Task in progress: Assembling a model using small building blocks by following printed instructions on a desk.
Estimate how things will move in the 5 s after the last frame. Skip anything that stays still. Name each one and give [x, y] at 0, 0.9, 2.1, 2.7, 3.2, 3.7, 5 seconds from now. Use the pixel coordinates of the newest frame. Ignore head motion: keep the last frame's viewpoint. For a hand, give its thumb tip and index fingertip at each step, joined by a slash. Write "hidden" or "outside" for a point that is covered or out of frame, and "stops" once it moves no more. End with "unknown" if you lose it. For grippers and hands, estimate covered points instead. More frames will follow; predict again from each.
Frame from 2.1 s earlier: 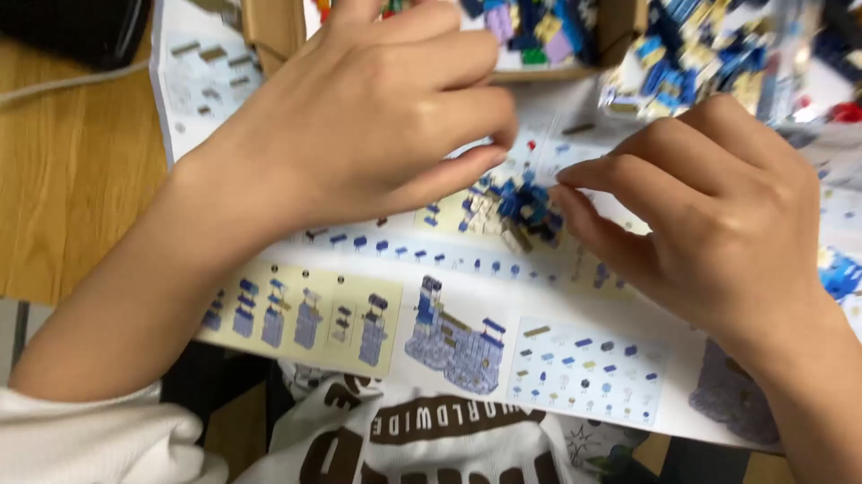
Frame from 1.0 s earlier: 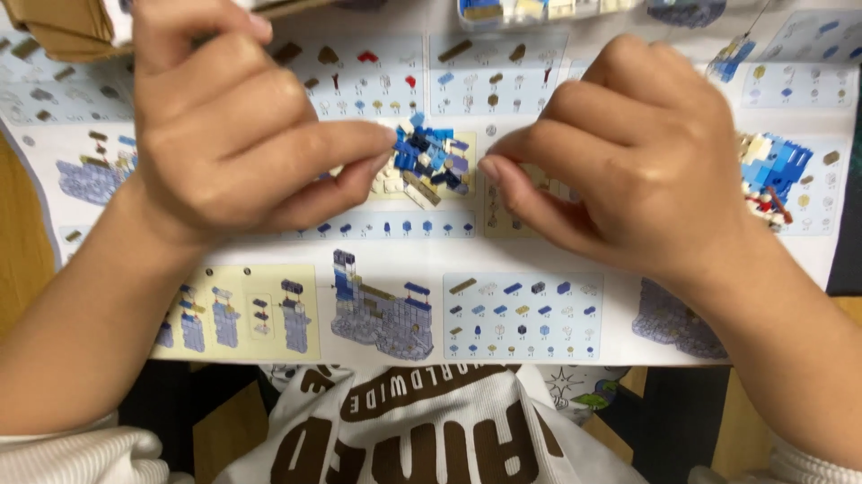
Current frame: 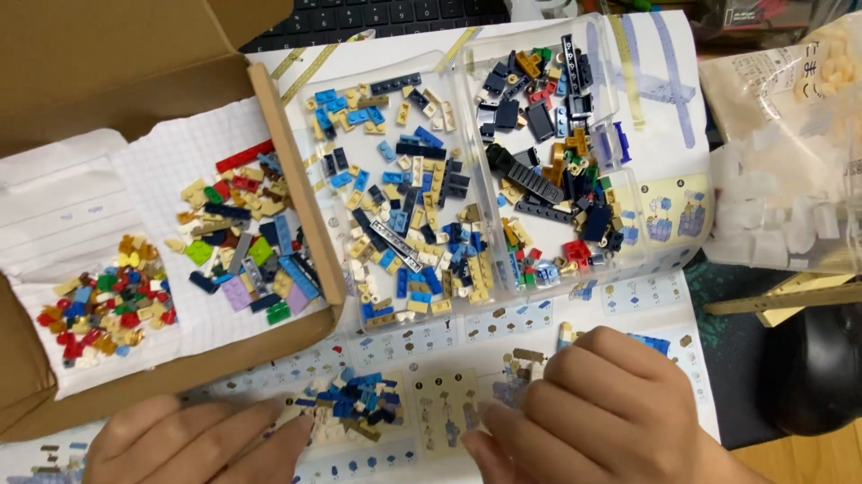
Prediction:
black ribbed brick separator: [525, 175] [525, 175] [525, 175] [525, 175] [525, 175] [526, 210] [554, 167]
left hand: [285, 429]/[312, 418] [309, 479]/[315, 449] outside outside [506, 417]/[507, 371] [491, 394]/[490, 373] [481, 393]/[487, 372]
right hand: [463, 431]/[494, 415] [616, 305]/[613, 276] [543, 301]/[541, 219] [515, 238]/[523, 139] [581, 218]/[579, 168] [574, 274]/[521, 260] [709, 240]/[615, 220]

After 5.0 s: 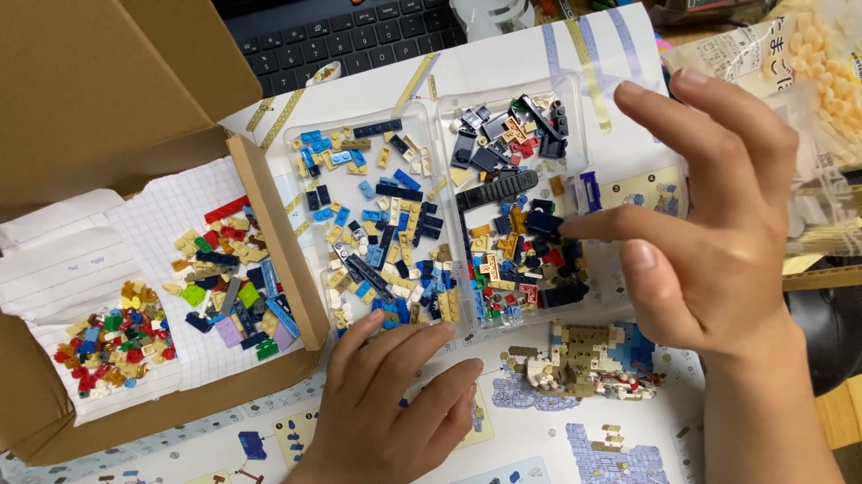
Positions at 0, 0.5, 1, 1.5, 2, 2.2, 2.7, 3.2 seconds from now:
right hand: [638, 247]/[572, 220] [652, 240]/[580, 228] [659, 231]/[571, 197] [645, 224]/[564, 254] [590, 263]/[533, 283] [623, 252]/[546, 261] [592, 260]/[539, 241] [458, 351]/[444, 291]

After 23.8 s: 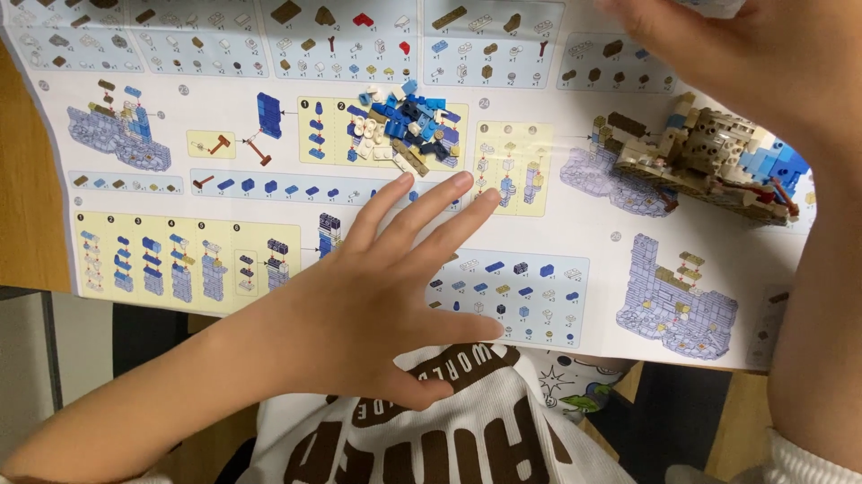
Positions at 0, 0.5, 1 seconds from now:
left hand: [456, 392]/[491, 338] [467, 401]/[505, 328] [456, 405]/[492, 325]

